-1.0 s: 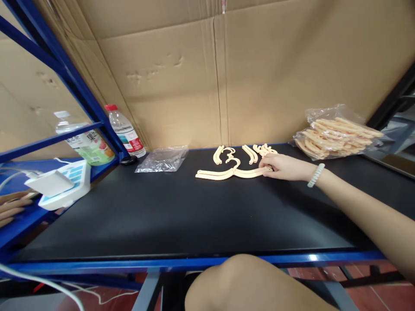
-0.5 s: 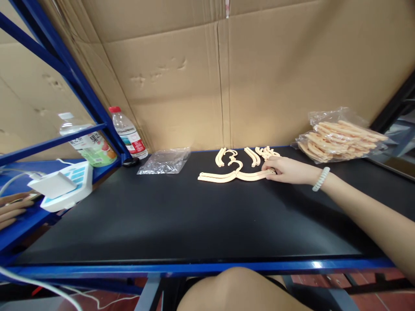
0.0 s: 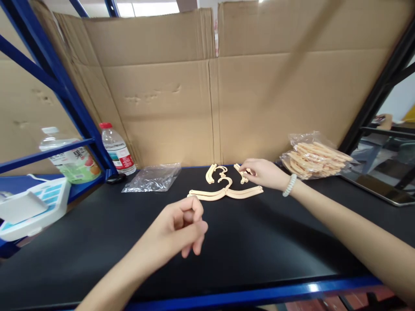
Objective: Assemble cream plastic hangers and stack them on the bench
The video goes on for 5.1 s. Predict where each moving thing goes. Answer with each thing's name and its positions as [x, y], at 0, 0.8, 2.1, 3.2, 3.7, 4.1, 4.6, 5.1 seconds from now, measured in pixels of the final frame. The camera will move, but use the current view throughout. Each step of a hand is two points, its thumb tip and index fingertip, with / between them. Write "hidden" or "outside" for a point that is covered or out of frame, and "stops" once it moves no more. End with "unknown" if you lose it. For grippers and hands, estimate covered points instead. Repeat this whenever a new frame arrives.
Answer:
cream plastic hanger arm: [211, 175] [211, 173] [208, 198] [206, 204] [206, 204] [208, 208] stops
cream plastic hanger hook: [223, 174] [222, 173] [236, 174] [235, 181] [234, 182] [235, 183] [236, 184] [238, 185]
left hand: [212, 225]/[194, 231] [212, 173]/[210, 170] [220, 203]/[212, 203] [218, 206]/[212, 208] [218, 206]/[212, 207] [221, 209]/[214, 212] stops
right hand: [244, 175]/[241, 175] [223, 173]/[223, 174] [234, 189]/[238, 186] [231, 197]/[230, 202] [230, 199]/[232, 205] [229, 198]/[232, 205] stops

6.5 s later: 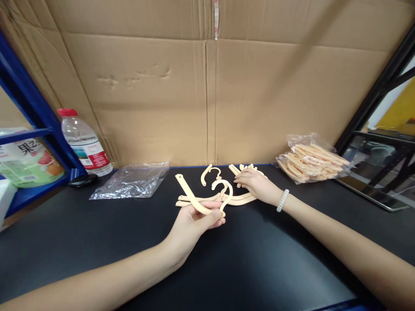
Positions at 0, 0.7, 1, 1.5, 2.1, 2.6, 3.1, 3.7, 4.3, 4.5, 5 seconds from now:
cream plastic hanger arm: [194, 200] [192, 199] [191, 200] [194, 202] [196, 207] [196, 208] [194, 209] [197, 197] [191, 189] [198, 207] [202, 210]
cream plastic hanger hook: [229, 187] [224, 186] [221, 188] [218, 194] [213, 207] [214, 209] [211, 210] [220, 191] [221, 169] [224, 182] [232, 181]
cream plastic hanger arm: [235, 172] [242, 180] [228, 177] [239, 188] [240, 194] [239, 197] [239, 205] [242, 194] [241, 196] [239, 204] [241, 207]
left hand: [225, 210]/[223, 206] [220, 209]/[218, 204] [222, 214]/[217, 209] [224, 218]/[219, 213] [228, 226]/[222, 223] [229, 229]/[223, 226] [224, 228]/[220, 224] [225, 214]/[219, 212] [185, 188]/[182, 184] [185, 204]/[180, 201] [190, 210]/[186, 212]
right hand: [240, 183]/[234, 185] [247, 176]/[242, 176] [241, 188]/[235, 192] [233, 206]/[230, 203] [229, 215]/[229, 217] [228, 220]/[226, 222] [225, 227]/[231, 229] [223, 217]/[222, 211] [250, 197]/[251, 196] [251, 203]/[254, 200] [254, 204]/[259, 203]

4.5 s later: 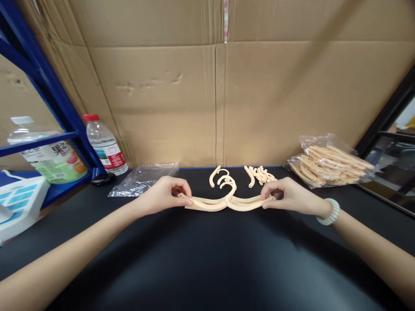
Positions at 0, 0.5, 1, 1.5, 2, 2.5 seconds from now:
left hand: [194, 204]/[189, 201] [199, 210]/[195, 212] [198, 208]/[201, 209] [203, 209]/[205, 208] [203, 207]/[205, 207] [202, 207]/[206, 203]

